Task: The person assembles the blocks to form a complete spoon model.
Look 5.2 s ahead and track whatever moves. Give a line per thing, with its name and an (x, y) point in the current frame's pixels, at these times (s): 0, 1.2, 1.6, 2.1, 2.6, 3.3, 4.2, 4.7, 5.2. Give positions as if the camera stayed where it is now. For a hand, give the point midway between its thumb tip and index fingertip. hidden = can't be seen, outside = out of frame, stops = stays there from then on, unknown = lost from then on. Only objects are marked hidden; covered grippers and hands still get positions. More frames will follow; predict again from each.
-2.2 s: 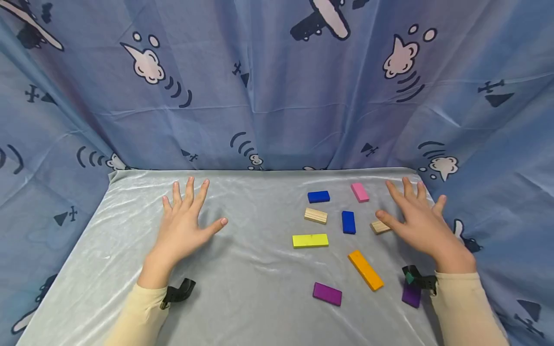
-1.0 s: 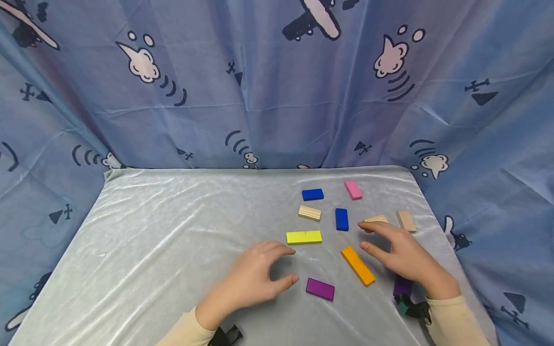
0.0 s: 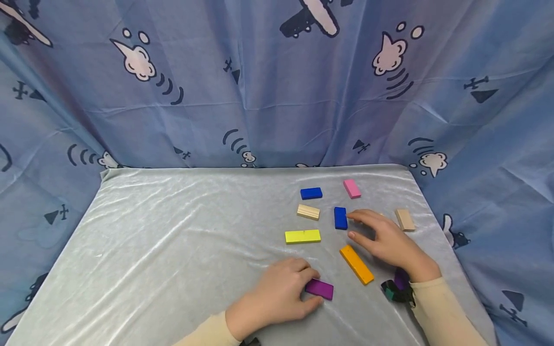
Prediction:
magenta-purple block: (319, 289) (321, 288) (299, 278) (258, 247) (258, 257) (257, 268) stops
long orange block: (357, 264) (356, 264) (354, 264) (354, 265) (352, 265) (349, 264) (291, 237) (260, 235) (258, 236)
left hand: (329, 289) (335, 289) (310, 279) (269, 251) (267, 261) (265, 273) stops
right hand: (356, 225) (362, 272) (358, 273) (359, 271) (359, 272) (357, 271) (301, 244) (269, 240) (267, 241)

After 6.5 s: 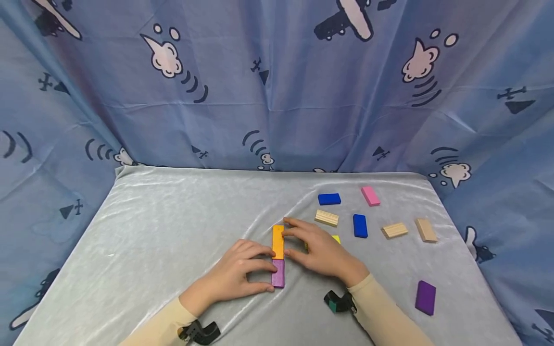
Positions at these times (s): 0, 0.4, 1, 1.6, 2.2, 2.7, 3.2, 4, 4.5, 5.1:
blue block: (360, 226) (360, 226) (360, 226) (360, 226) (359, 225) (349, 224) (322, 239) (280, 288) (275, 302) (276, 303)
right hand: (293, 243) (318, 230) (359, 227) (368, 231) (368, 230) (357, 230) (331, 244) (290, 294) (285, 308) (286, 310)

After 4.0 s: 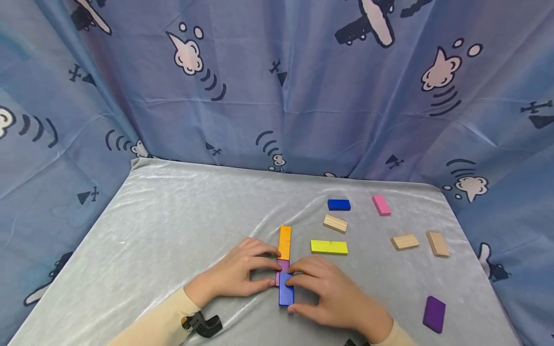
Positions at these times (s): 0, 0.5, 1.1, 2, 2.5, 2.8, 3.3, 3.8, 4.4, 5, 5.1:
blue block: (287, 289) (280, 303) stops
right hand: (297, 296) (290, 310) (291, 312) (291, 310) (296, 300) (303, 288) (340, 275) (360, 234) (355, 204) stops

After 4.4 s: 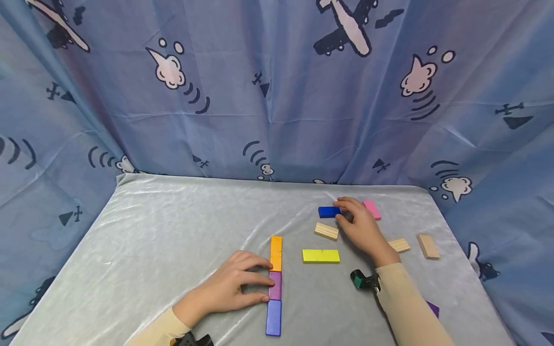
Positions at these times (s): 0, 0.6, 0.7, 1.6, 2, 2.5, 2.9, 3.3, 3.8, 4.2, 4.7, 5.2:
blue block: (329, 211) (330, 211) (329, 212) (306, 213) (285, 217) (276, 228) stops
right hand: (344, 209) (344, 213) (344, 213) (320, 216) (301, 221) (290, 230) (292, 233) (293, 235) (306, 230) (315, 233) (331, 249) (334, 260)

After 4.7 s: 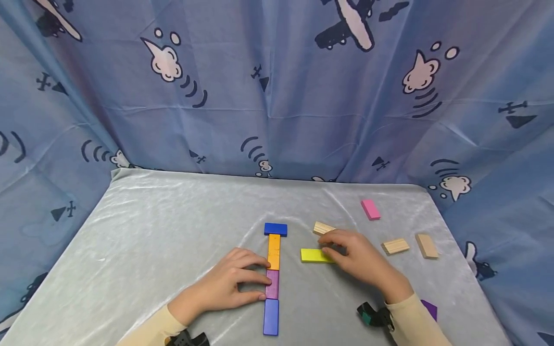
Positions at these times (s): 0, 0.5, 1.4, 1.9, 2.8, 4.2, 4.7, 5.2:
long yellow block: (319, 256) (321, 258) (322, 256) (317, 249) (283, 216) (278, 219) stops
right hand: (329, 247) (333, 259) (334, 258) (328, 253) (297, 217) (294, 219) (310, 219) (335, 224)

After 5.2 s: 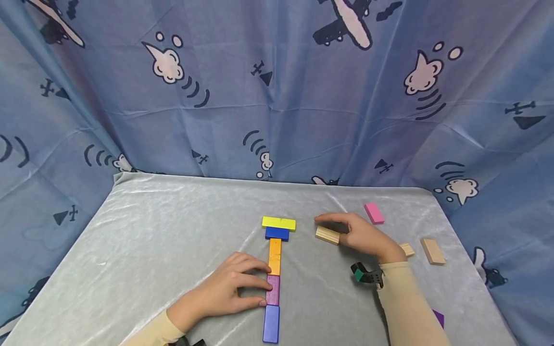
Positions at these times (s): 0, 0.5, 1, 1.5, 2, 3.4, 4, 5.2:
striped natural wood block: (327, 235) (327, 236) (322, 237) (319, 236) (316, 225) (294, 209) stops
right hand: (337, 228) (339, 235) (333, 240) (329, 238) (324, 226) (304, 213) stops

